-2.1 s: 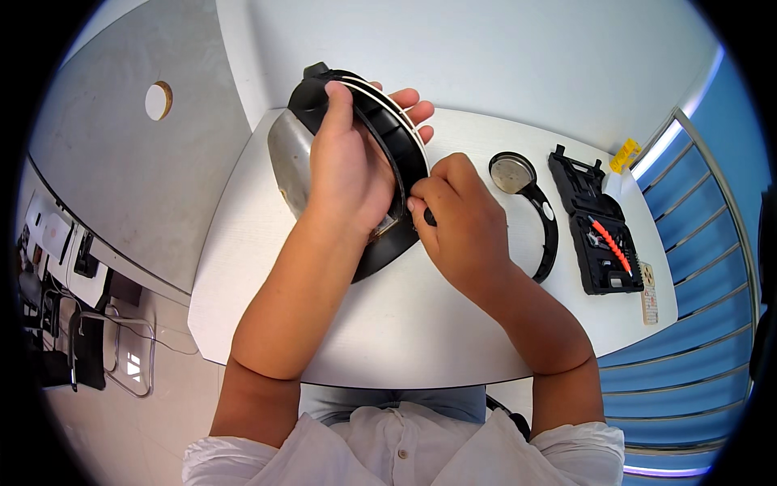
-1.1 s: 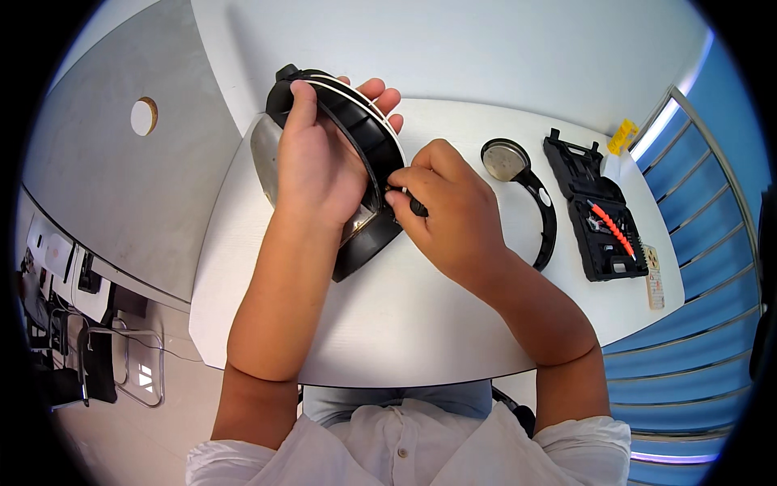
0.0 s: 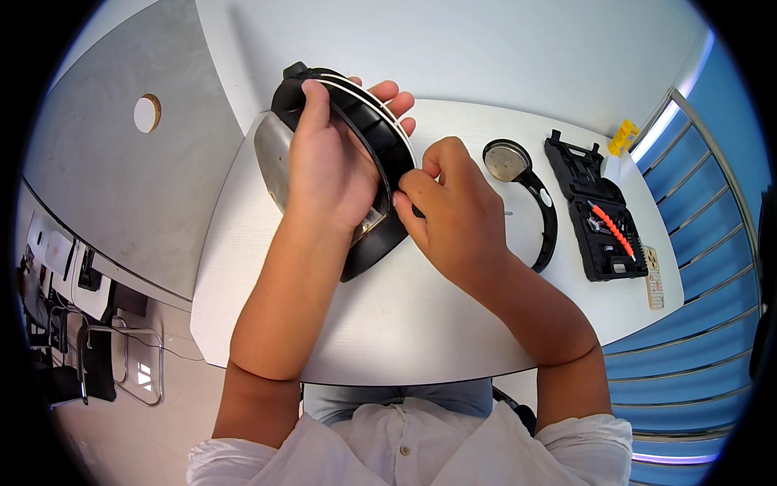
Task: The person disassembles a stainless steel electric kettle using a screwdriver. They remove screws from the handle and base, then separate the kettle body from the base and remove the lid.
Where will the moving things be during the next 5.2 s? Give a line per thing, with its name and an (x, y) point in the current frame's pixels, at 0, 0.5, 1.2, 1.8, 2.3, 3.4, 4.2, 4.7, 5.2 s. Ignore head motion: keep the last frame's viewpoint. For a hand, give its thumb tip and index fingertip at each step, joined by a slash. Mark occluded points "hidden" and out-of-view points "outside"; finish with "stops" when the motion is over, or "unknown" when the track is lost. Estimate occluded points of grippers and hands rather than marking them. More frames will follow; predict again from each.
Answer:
stainless steel kettle with black handle: (334, 168) (334, 167) (370, 174) (361, 173) (360, 143) (351, 169) (366, 169) (357, 170) (369, 164)
black-handled screwdriver: (420, 211) (412, 218) (507, 201) (520, 201) hidden hidden hidden hidden (611, 170)
left hand: (309, 85)/(364, 83) (306, 85)/(362, 82) (325, 81)/(381, 84) (329, 80)/(381, 92) (326, 78)/(375, 86) (323, 79)/(375, 88) (333, 77)/(385, 86) (335, 76)/(389, 88) (349, 80)/(401, 99)
right hand: (407, 198)/(414, 191) (403, 195)/(404, 190) (460, 202)/(458, 205) (507, 207)/(501, 178) (416, 303)/(396, 287) (602, 214)/(592, 186) (449, 286)/(446, 263) (667, 331)/(685, 299) (599, 154)/(611, 138)

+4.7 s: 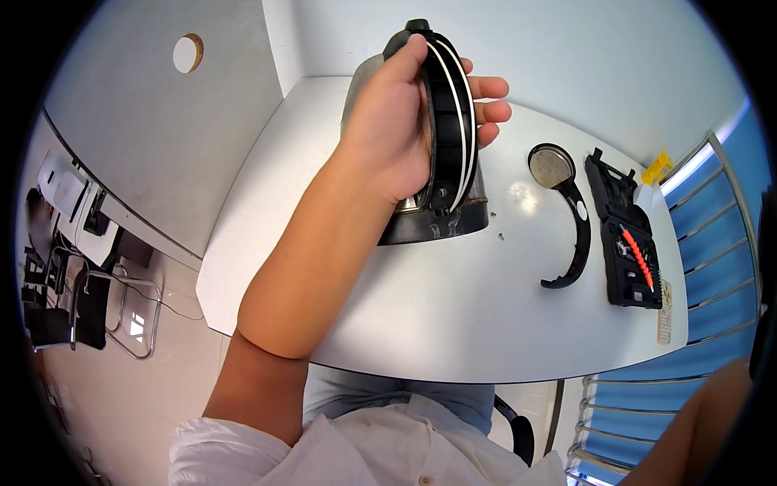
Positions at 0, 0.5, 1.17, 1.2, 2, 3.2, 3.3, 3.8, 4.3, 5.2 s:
stainless steel kettle with black handle: (425, 143) (442, 140) (441, 147) (441, 147) (426, 155) (419, 154) (422, 157) (403, 155) (438, 167) (437, 165)
black-handled screwdriver: hidden (673, 197) (501, 214) (500, 214) hidden (513, 213) (520, 220) (482, 247) (483, 269) (546, 176)
left hand: (419, 42)/(474, 68) (435, 49)/(486, 81) (398, 54)/(467, 85) (398, 58)/(468, 87) (413, 77)/(495, 107) (378, 46)/(453, 66) (389, 50)/(467, 70) (339, 73)/(407, 76) (357, 90)/(434, 92) (364, 60)/(424, 70)
right hand: (705, 352)/(722, 324) (665, 180)/(678, 167) (495, 218)/(498, 213) (494, 219)/(497, 212) (498, 216)/(499, 213) (500, 212)/(503, 209) (494, 215)/(501, 211) (445, 239)/(465, 224) (457, 246)/(477, 242) (523, 177)/(527, 175)

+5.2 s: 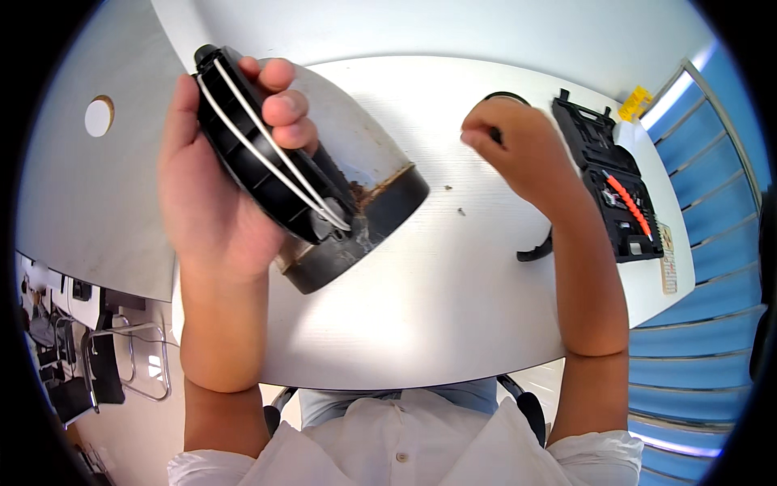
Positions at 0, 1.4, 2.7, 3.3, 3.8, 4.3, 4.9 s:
stainless steel kettle with black handle: (318, 170) (299, 175) (259, 166) stops
black-handled screwdriver: (498, 136) (486, 146) (436, 228) hidden hidden hidden hidden
left hand: (200, 83)/(259, 64) (205, 78)/(286, 52) (221, 64)/(299, 60) (227, 61)/(302, 56) (228, 62)/(303, 56) (223, 65)/(296, 55) (223, 66)/(290, 62)
right hand: (468, 143)/(473, 139) (447, 158)/(446, 152) (398, 210)/(374, 208) (387, 211)/(374, 198) (384, 206)/(379, 195) (376, 204)/(370, 194) (377, 212)/(367, 198)

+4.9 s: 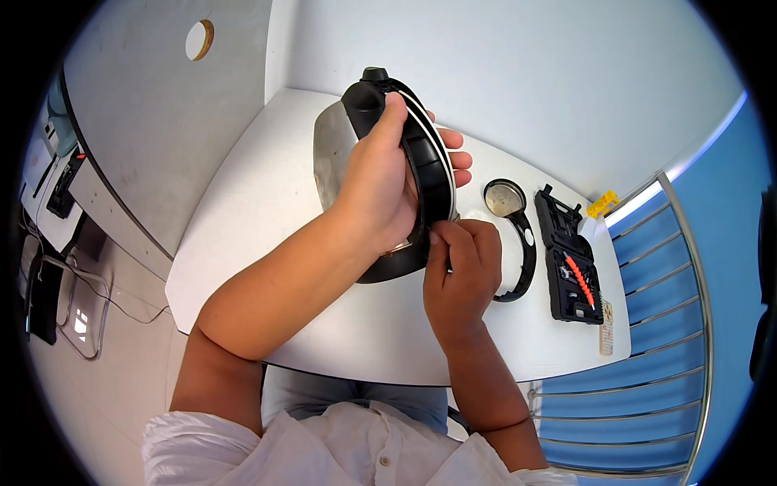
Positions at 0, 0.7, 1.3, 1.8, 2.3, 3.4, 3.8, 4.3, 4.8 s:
black-handled screwdriver: hidden (507, 286) (501, 282) (499, 281) (547, 259) (501, 187) (493, 196) (502, 197) (506, 188)
small metal screw: hidden hidden hidden hidden (423, 225) (451, 213) stops
left hand: (391, 95)/(431, 121) (383, 98)/(426, 125) (377, 98)/(425, 122) (381, 97)/(427, 120) (379, 94)/(424, 118) (381, 89)/(425, 116) (378, 89)/(421, 114) (380, 93)/(422, 117) (373, 93)/(418, 116)
right hand: (434, 234)/(438, 223) (434, 262)/(431, 228) (428, 262)/(427, 232) (427, 261)/(431, 230) (537, 264)/(558, 247) (508, 191)/(503, 161) (527, 201)/(485, 172) (542, 212)/(483, 143) (490, 195)/(503, 154)

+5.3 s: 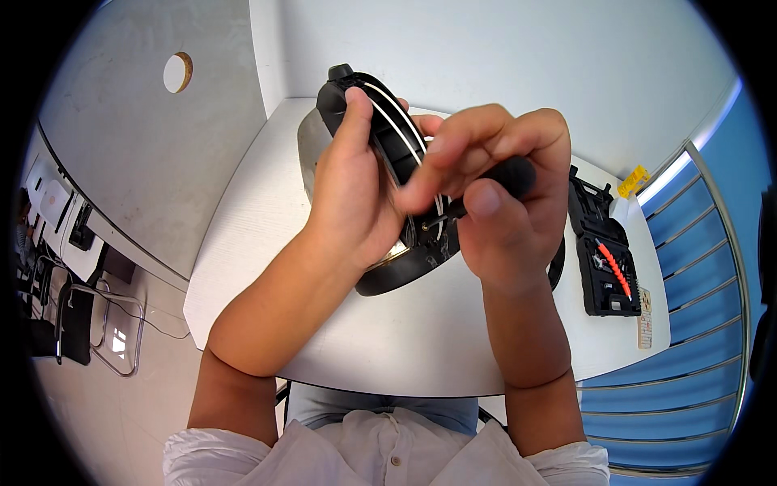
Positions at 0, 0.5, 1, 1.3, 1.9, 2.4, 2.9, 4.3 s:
black-handled screwdriver: (478, 194) (476, 199) (463, 201) (492, 200) (489, 199) (489, 208) (477, 204) (488, 231)
left hand: (346, 92)/(399, 107) (350, 91)/(402, 107) (348, 92)/(403, 108) (353, 92)/(408, 108) (353, 94)/(408, 111) (357, 93)/(413, 113) (348, 89)/(401, 109) (360, 94)/(418, 116)
right hand: (485, 179)/(495, 118) (502, 201)/(486, 146) (509, 205)/(460, 156) (504, 209)/(490, 136) (493, 221)/(486, 150) (463, 208)/(493, 152) (527, 202)/(458, 180) (486, 239)/(489, 201)

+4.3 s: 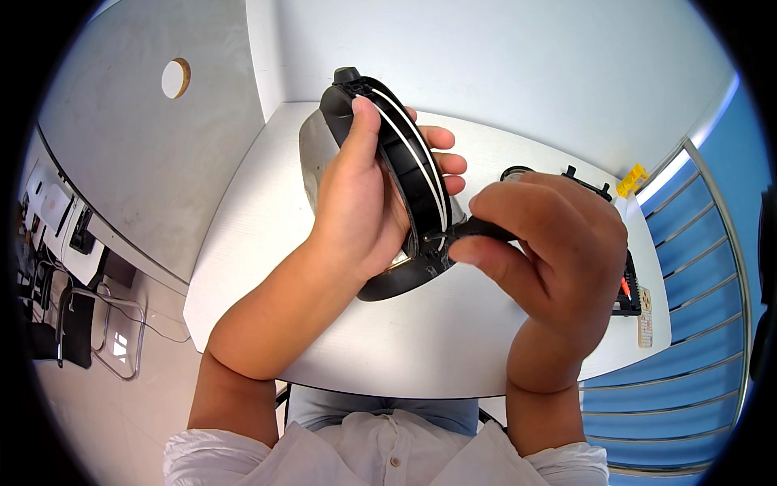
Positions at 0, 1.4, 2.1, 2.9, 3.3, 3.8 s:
stainless steel kettle with black handle: (380, 186) (377, 187) (392, 190) (389, 191) (383, 194) (361, 193)
black-handled screwdriver: (478, 231) (477, 232) (471, 218) (486, 219) (494, 219) (457, 203)
left hand: (352, 98)/(410, 119) (351, 100)/(409, 121) (352, 106)/(417, 125) (341, 105)/(405, 125) (338, 110)/(402, 119) (319, 105)/(380, 113)
right hand: (478, 239)/(479, 202) (462, 250)/(477, 205) (458, 229)/(476, 211) (440, 259)/(456, 233) (477, 233)/(479, 173) (447, 221)/(479, 195)

